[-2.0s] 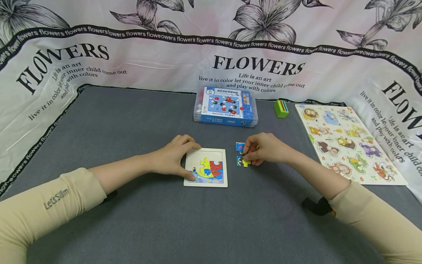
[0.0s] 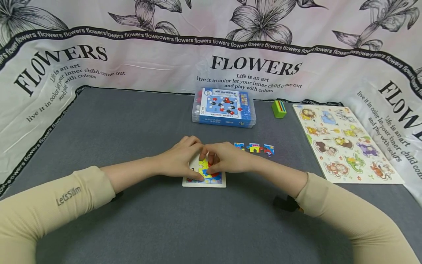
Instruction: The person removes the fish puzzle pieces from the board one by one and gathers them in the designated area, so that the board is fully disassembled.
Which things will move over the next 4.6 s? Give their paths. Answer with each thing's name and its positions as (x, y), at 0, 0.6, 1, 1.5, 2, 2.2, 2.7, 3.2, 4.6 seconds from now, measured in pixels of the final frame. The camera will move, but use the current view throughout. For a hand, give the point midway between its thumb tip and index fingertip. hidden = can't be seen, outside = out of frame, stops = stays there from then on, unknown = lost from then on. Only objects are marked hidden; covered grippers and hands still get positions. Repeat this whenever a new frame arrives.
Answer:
yellow fish-body puzzle piece with blue fin: (204, 168) (204, 168) (204, 168) (204, 168) (204, 167) (204, 167) (204, 164) (229, 153) (256, 162)
right hand: (207, 166) (207, 167) (206, 166) (207, 167) (208, 165) (208, 165) (206, 160) (231, 148) (258, 156)

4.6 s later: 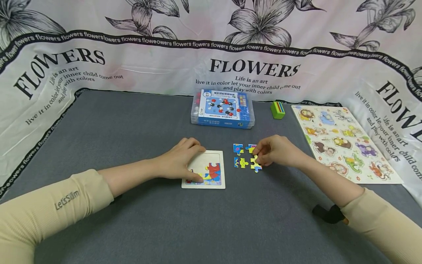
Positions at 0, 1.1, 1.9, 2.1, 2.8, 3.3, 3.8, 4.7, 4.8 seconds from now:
left hand: (208, 164) (209, 165) (209, 165) (214, 165) (219, 167) stops
right hand: (257, 158) (258, 157) (231, 161) (222, 163) (215, 169) (216, 169) (217, 169) (217, 165) (217, 164)

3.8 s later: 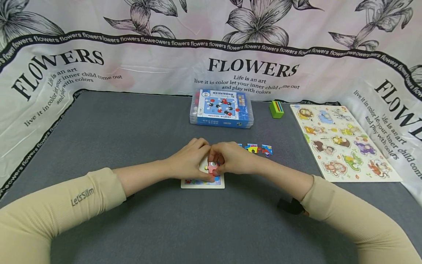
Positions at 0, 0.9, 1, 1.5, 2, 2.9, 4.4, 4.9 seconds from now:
red fish-head puzzle piece: (212, 168) (212, 167) (212, 167) (225, 158) (250, 155) (269, 162) stops
right hand: (216, 168) (216, 164) (216, 164) (227, 155) (251, 151) (270, 157) (267, 153) (244, 152)

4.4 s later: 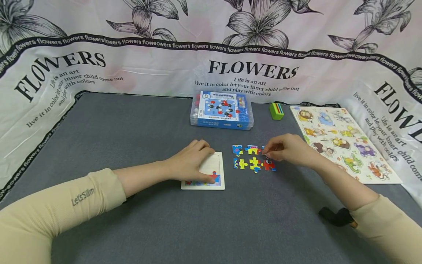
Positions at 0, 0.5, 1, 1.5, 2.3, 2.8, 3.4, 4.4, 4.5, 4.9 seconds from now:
light blue corner puzzle piece with pink coral: (191, 183) (191, 183) (191, 183) (191, 183) (191, 183) (191, 178) (191, 177) (202, 163) (207, 161) (228, 161)
left hand: (218, 166) (216, 164) (202, 166) (202, 171) (201, 170) (201, 170) (200, 173) (201, 170) stops
right hand: (268, 154) (244, 154) (215, 160) (200, 173) (197, 177) (198, 177) (197, 177) (207, 158) (212, 156) (231, 156)

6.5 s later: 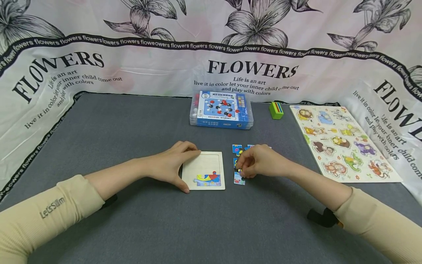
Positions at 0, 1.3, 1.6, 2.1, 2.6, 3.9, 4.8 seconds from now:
right hand: (243, 172) (225, 170) (214, 173) (206, 179) stops

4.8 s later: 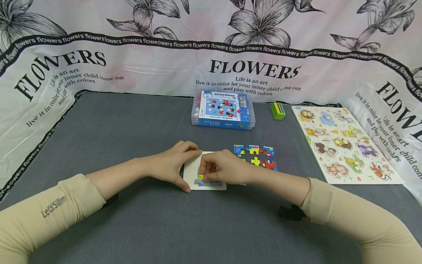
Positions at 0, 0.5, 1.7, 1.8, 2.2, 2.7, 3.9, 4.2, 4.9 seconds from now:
blue and yellow fish-belly puzzle piece: (204, 180) (210, 176) (257, 178) (258, 179) stops
right hand: (206, 178) (213, 170) (258, 173) (260, 174) (259, 176) (259, 176) (225, 172) (218, 174) (217, 180)

